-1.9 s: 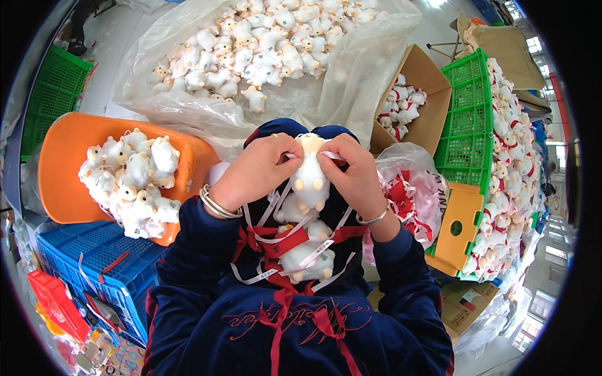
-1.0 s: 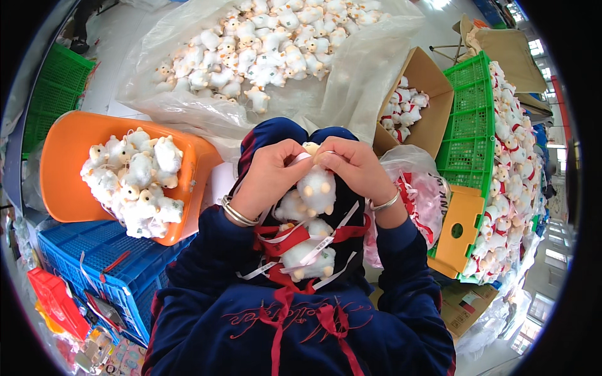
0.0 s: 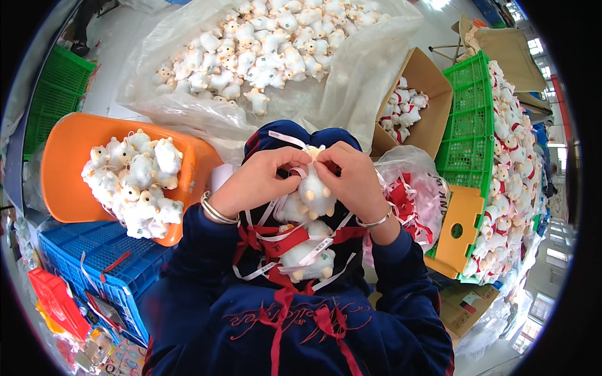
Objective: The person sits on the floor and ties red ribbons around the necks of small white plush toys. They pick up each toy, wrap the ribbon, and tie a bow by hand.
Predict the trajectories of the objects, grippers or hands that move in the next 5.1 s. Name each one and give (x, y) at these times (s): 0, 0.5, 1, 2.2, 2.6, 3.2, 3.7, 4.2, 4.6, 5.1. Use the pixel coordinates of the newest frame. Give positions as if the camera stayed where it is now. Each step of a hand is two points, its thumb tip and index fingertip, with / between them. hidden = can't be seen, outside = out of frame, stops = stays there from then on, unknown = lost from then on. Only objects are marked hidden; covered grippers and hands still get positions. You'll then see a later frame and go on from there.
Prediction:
red bib with pink ribbon ties: (306, 152) (309, 159) (308, 157) (318, 159) (316, 154) (319, 160) (322, 164) (313, 166) (326, 170) (325, 170)
left hand: (302, 175)/(307, 168) (304, 160)/(314, 154) (305, 135)/(304, 121) (322, 165)/(324, 158) (323, 161)/(325, 159) (320, 164)/(323, 157) (317, 166)/(321, 161) (318, 170)/(322, 166) (318, 175)/(322, 169) (317, 180)/(316, 174)
right hand: (317, 168)/(321, 164) (318, 174)/(321, 173) (320, 166)/(319, 168) (321, 160)/(322, 159) (326, 152)/(322, 152) (335, 184)/(339, 180) (325, 172)/(328, 173) (320, 163)/(320, 151) (336, 174)/(336, 171) (337, 164)/(338, 162)

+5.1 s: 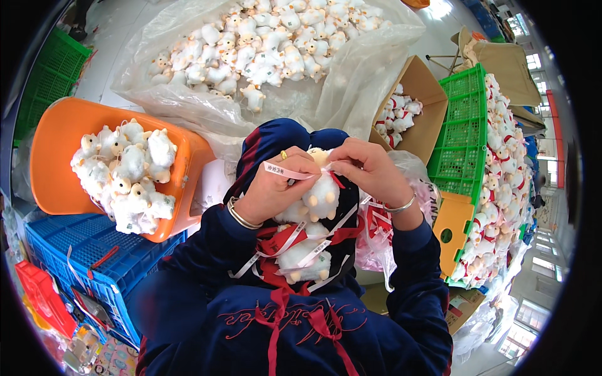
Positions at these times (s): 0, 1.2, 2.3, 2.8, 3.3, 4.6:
left hand: (316, 181)/(316, 174) (315, 177)/(319, 173) (325, 181)/(324, 180) (327, 177)/(328, 170) (326, 176)/(328, 170) (327, 178)/(328, 176)
right hand: (336, 165)/(338, 163) (328, 180)/(333, 172) (330, 177)/(329, 175) (336, 166)/(333, 172) (338, 166)/(334, 171) (338, 175)/(334, 171)

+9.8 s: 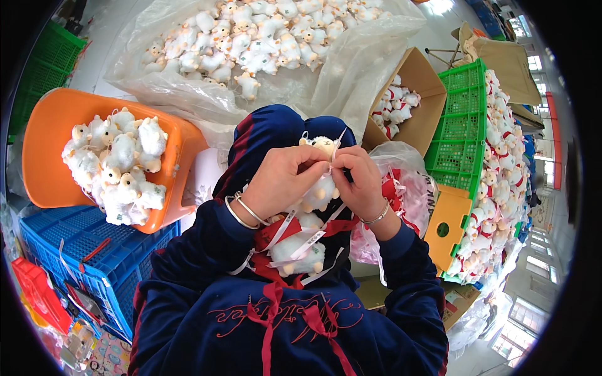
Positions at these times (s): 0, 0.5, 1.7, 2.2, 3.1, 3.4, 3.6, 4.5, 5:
left hand: (324, 167)/(325, 161) (317, 166)/(311, 164) (313, 158)/(306, 161) (313, 153)/(313, 167) (315, 160)/(310, 161) (313, 160)/(307, 164) (312, 160)/(306, 167) (319, 165)/(308, 171) (316, 164)/(309, 176)
right hand: (331, 168)/(336, 163) (338, 171)/(344, 164) (337, 170)/(344, 170) (365, 151)/(360, 146) (328, 160)/(327, 161) (328, 159)/(329, 163) (330, 160)/(331, 168) (338, 177)/(339, 171) (371, 176)/(369, 175)

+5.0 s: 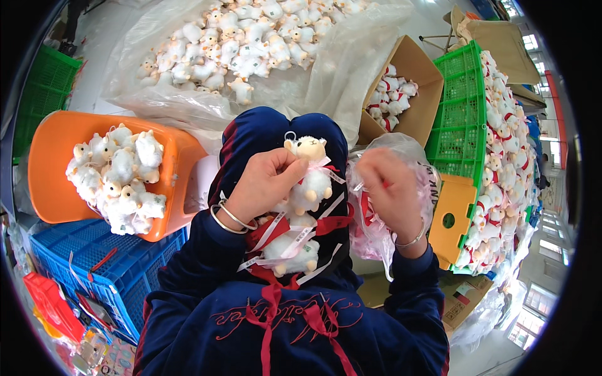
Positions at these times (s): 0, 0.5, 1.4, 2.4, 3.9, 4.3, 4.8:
white plush alpaca toy: (280, 202) (280, 202) (280, 202) (276, 198) (339, 177) (352, 183) (355, 150)
red bib with pink ribbon ties: hidden hidden (252, 232) (252, 232) (287, 176) (281, 165) (289, 153)
left hand: (304, 163)/(299, 175) (302, 159)/(297, 175) (296, 159)/(296, 181) (228, 117)/(252, 135) (287, 172)/(289, 173) (290, 185)/(294, 176) (290, 195)/(289, 194)
right hand: (360, 170)/(358, 170) (322, 160)/(323, 163) (312, 196)/(328, 150) (292, 202)/(289, 182) (341, 176)/(350, 139) (360, 181)/(358, 156) (375, 144)/(378, 116)

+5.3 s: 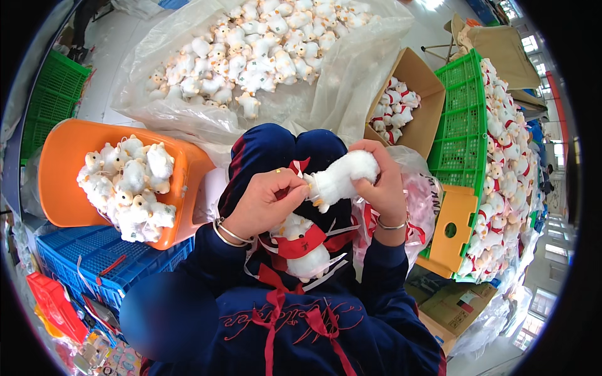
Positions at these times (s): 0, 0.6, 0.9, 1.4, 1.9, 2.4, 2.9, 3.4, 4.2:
white plush alpaca toy: (342, 179) (343, 177) (343, 176) (336, 181) (293, 161) (296, 164) (306, 164) (300, 159) (327, 146)
left hand: (305, 191)/(303, 193) (297, 186)/(298, 180) (296, 184)/(301, 177) (300, 200)/(304, 195) (285, 192)/(282, 192) (288, 187)/(284, 186) (286, 182)/(280, 184) (285, 210)/(281, 205) (285, 180)/(282, 124)
right hand: (356, 181)/(353, 148) (360, 179)/(355, 146) (358, 177)/(352, 145) (347, 178)/(338, 145) (294, 154)/(297, 127) (294, 208)/(304, 205) (317, 200)/(322, 198) (331, 176)/(336, 173) (365, 123)/(364, 122)

